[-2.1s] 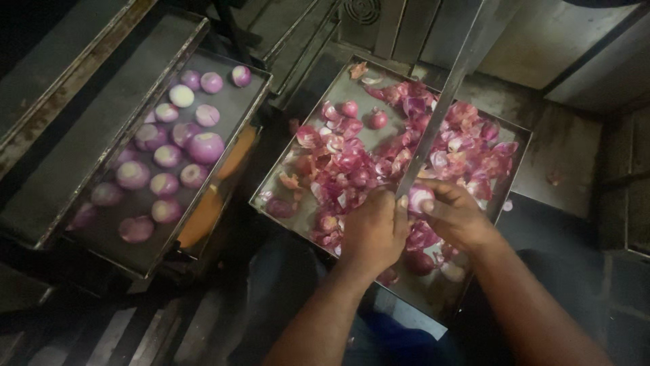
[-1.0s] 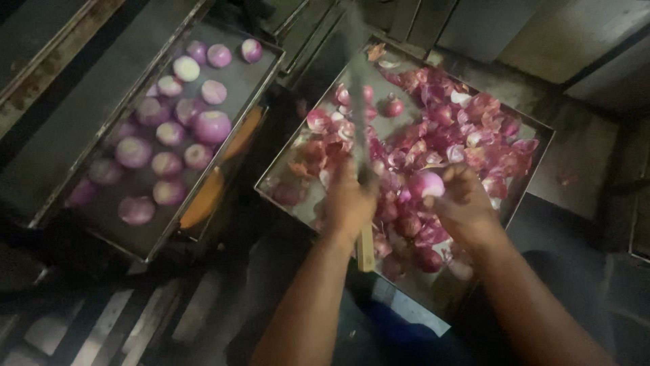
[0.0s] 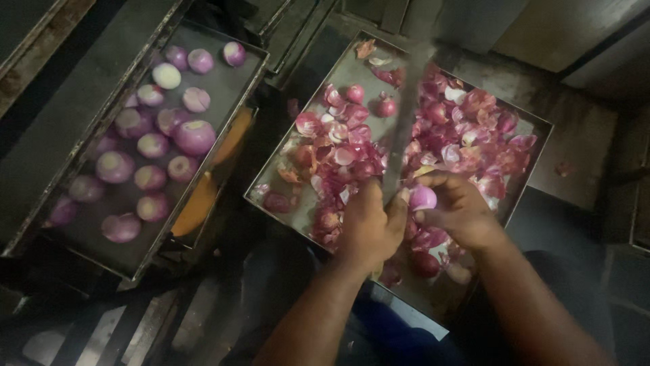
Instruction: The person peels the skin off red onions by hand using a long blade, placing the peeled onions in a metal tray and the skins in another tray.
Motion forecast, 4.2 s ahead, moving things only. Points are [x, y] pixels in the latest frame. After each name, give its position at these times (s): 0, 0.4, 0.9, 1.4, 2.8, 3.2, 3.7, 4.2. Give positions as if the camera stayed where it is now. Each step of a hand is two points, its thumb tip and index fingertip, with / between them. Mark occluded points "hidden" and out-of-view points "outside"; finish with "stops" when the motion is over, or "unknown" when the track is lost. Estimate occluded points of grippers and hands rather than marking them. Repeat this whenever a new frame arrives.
long knife with wooden handle: [401, 137] [365, 132] [361, 130] [357, 133] [425, 177] [435, 180] [385, 126] [367, 149]
red onion: [422, 199] [418, 190] [434, 171] [401, 181] [448, 184] [442, 188] [436, 177] [460, 166]
left hand: [406, 195]/[390, 189] [385, 186]/[370, 180] [377, 178]/[362, 170] [388, 184]/[369, 172] [425, 205]/[428, 216] [434, 205]/[430, 216] [371, 198]/[356, 185] [381, 178]/[373, 173]
right hand: [420, 214]/[418, 184] [420, 205]/[425, 168] [449, 178]/[441, 156] [444, 173]/[424, 170] [462, 166]/[442, 166] [425, 180]/[422, 180] [465, 157]/[438, 158] [452, 166]/[458, 154]

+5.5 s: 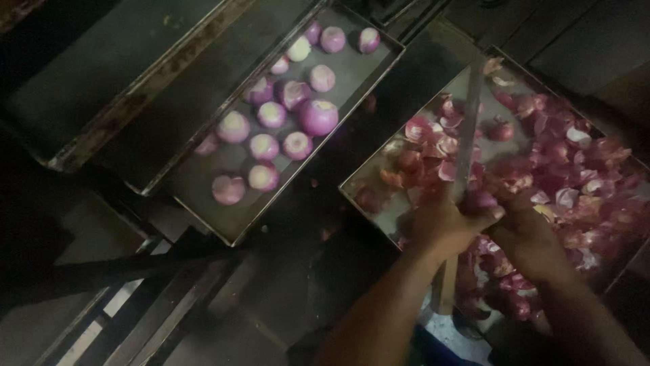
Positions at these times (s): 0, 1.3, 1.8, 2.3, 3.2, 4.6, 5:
long knife with wooden handle: [461, 178] [434, 181] [456, 165] [455, 166] [520, 169] [568, 194] [491, 157]
red onion: [483, 202] [373, 59] stops
small red onion: hidden hidden hidden hidden [544, 208] [546, 225] [545, 194]
left hand: [505, 214]/[473, 189] [451, 203]/[429, 183] [452, 189]/[450, 191] [463, 200]/[448, 200] [515, 223]/[506, 218] [539, 239]/[526, 240] [478, 202]/[464, 196]
right hand: [483, 221]/[487, 180] [587, 181]/[611, 160] [588, 194]/[599, 186] [496, 238]/[496, 222] [586, 201]/[546, 188] [535, 211]/[510, 203] [568, 192]/[556, 198]

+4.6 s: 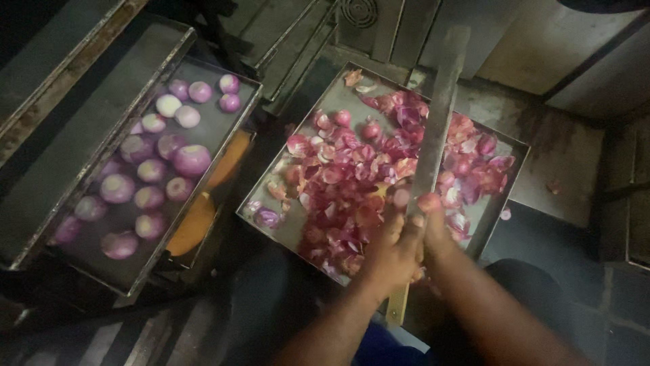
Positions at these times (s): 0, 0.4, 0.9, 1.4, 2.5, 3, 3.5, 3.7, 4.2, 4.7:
long knife with wooden handle: [428, 173] [364, 159] [395, 177] [392, 169] [400, 153] [396, 162] [416, 173] [401, 187] [377, 148] [381, 172]
small red onion: [429, 202] [415, 178] [421, 182] [421, 172] [419, 168] [434, 163] [428, 165] [433, 169] [414, 196] [408, 203]
left hand: [417, 217]/[415, 221] [367, 200]/[356, 198] [397, 213]/[397, 230] [400, 217]/[391, 219] [400, 227]/[385, 208] [390, 219]/[396, 224] [407, 229]/[399, 218] [396, 217]/[402, 218] [385, 188]/[389, 188] [390, 205]/[384, 203]
right hand: [416, 193]/[399, 192] [429, 171]/[424, 177] [441, 165]/[426, 171] [437, 164]/[419, 165] [413, 179]/[429, 151] [433, 172]/[438, 147] [421, 178]/[438, 158] [430, 180]/[431, 165] [425, 200]/[412, 187] [417, 207]/[405, 186]

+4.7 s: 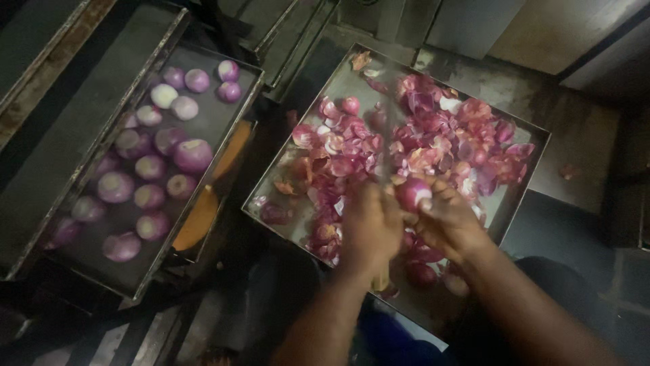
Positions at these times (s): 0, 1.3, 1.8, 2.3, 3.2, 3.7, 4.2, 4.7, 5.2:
long knife with wooden handle: [386, 163] [369, 147] [404, 146] [388, 145] [426, 157] [386, 146] [375, 148] [457, 155] [381, 153]
small red onion: [413, 194] [416, 199] [431, 184] [427, 198] [423, 196] [426, 211] [432, 201] [435, 194] [424, 205]
left hand: [395, 196]/[388, 195] [399, 193]/[389, 179] [397, 198]/[396, 183] [397, 194]/[399, 195] [410, 207]/[402, 196] [395, 200]/[382, 195] [403, 193]/[390, 183] [427, 210]/[420, 202] [408, 194]/[391, 183]
right hand: [422, 198]/[411, 177] [423, 205]/[411, 175] [435, 192]/[423, 170] [436, 200]/[428, 179] [428, 200]/[431, 183] [437, 210]/[426, 193] [430, 212]/[429, 182] [441, 199]/[434, 180] [437, 212]/[426, 189]

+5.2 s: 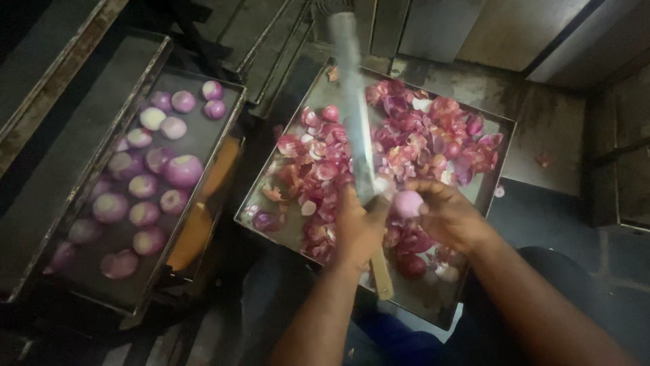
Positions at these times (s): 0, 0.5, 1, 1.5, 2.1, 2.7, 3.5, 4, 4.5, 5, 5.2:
long knife with wooden handle: [362, 158] [362, 175] [413, 180] [434, 199] [458, 190] [345, 158] [353, 195] [333, 176] [352, 179] [424, 166] [427, 159]
small red onion: [408, 204] [430, 188] [432, 191] [444, 196] [469, 206] [410, 180] [217, 132] stops
red onion with skin: hidden hidden hidden hidden hidden hidden hidden hidden [403, 205] [448, 184] [438, 184]
left hand: [390, 195]/[374, 185] [372, 182]/[365, 182] [411, 205]/[413, 220] [425, 223]/[413, 227] [435, 234]/[420, 241] [373, 187]/[355, 183] [363, 191]/[347, 184] [351, 187]/[343, 178] [366, 212]/[363, 206] [413, 204]/[422, 214] [418, 204]/[425, 208]
right hand: [420, 210]/[408, 188] [438, 166]/[419, 177] [447, 162]/[423, 173] [447, 168]/[428, 175] [445, 168]/[431, 173] [407, 191]/[403, 167] [370, 157]/[371, 145] [446, 191]/[450, 169] [406, 208]/[415, 188] [463, 166]/[430, 166] [449, 162]/[425, 162]

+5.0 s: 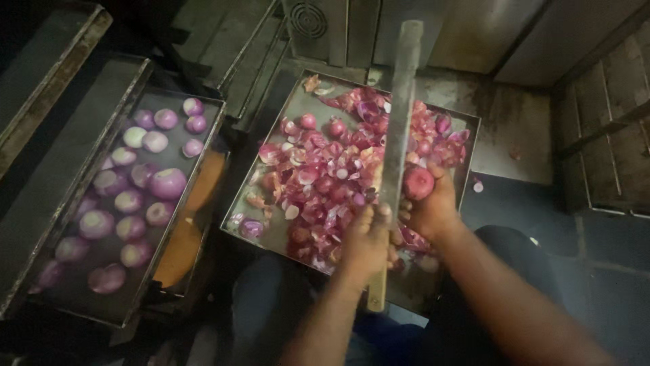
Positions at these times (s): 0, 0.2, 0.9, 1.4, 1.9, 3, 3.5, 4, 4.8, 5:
long knife with wooden handle: [393, 168] [395, 161] [396, 191] [351, 148] [315, 152] [332, 164] [347, 154] [381, 177] [386, 184] [383, 186]
red onion with skin: [418, 183] [410, 184] [398, 181] [373, 190] [394, 183] [375, 198] [383, 184] [396, 173] stops
left hand: [386, 204]/[396, 213] [390, 204]/[399, 207] [398, 220]/[401, 231] [394, 208]/[359, 192] [367, 196]/[332, 183] [360, 191]/[357, 190] [363, 194]/[352, 199] [388, 225]/[377, 218] stops
right hand: [431, 164]/[401, 167] [417, 162]/[396, 163] [411, 164]/[389, 177] [392, 179]/[375, 169] [390, 189]/[389, 170] [394, 198]/[383, 188] [382, 198]/[391, 174] [393, 184]/[398, 159] [393, 181]/[401, 158] [392, 186]/[395, 161]

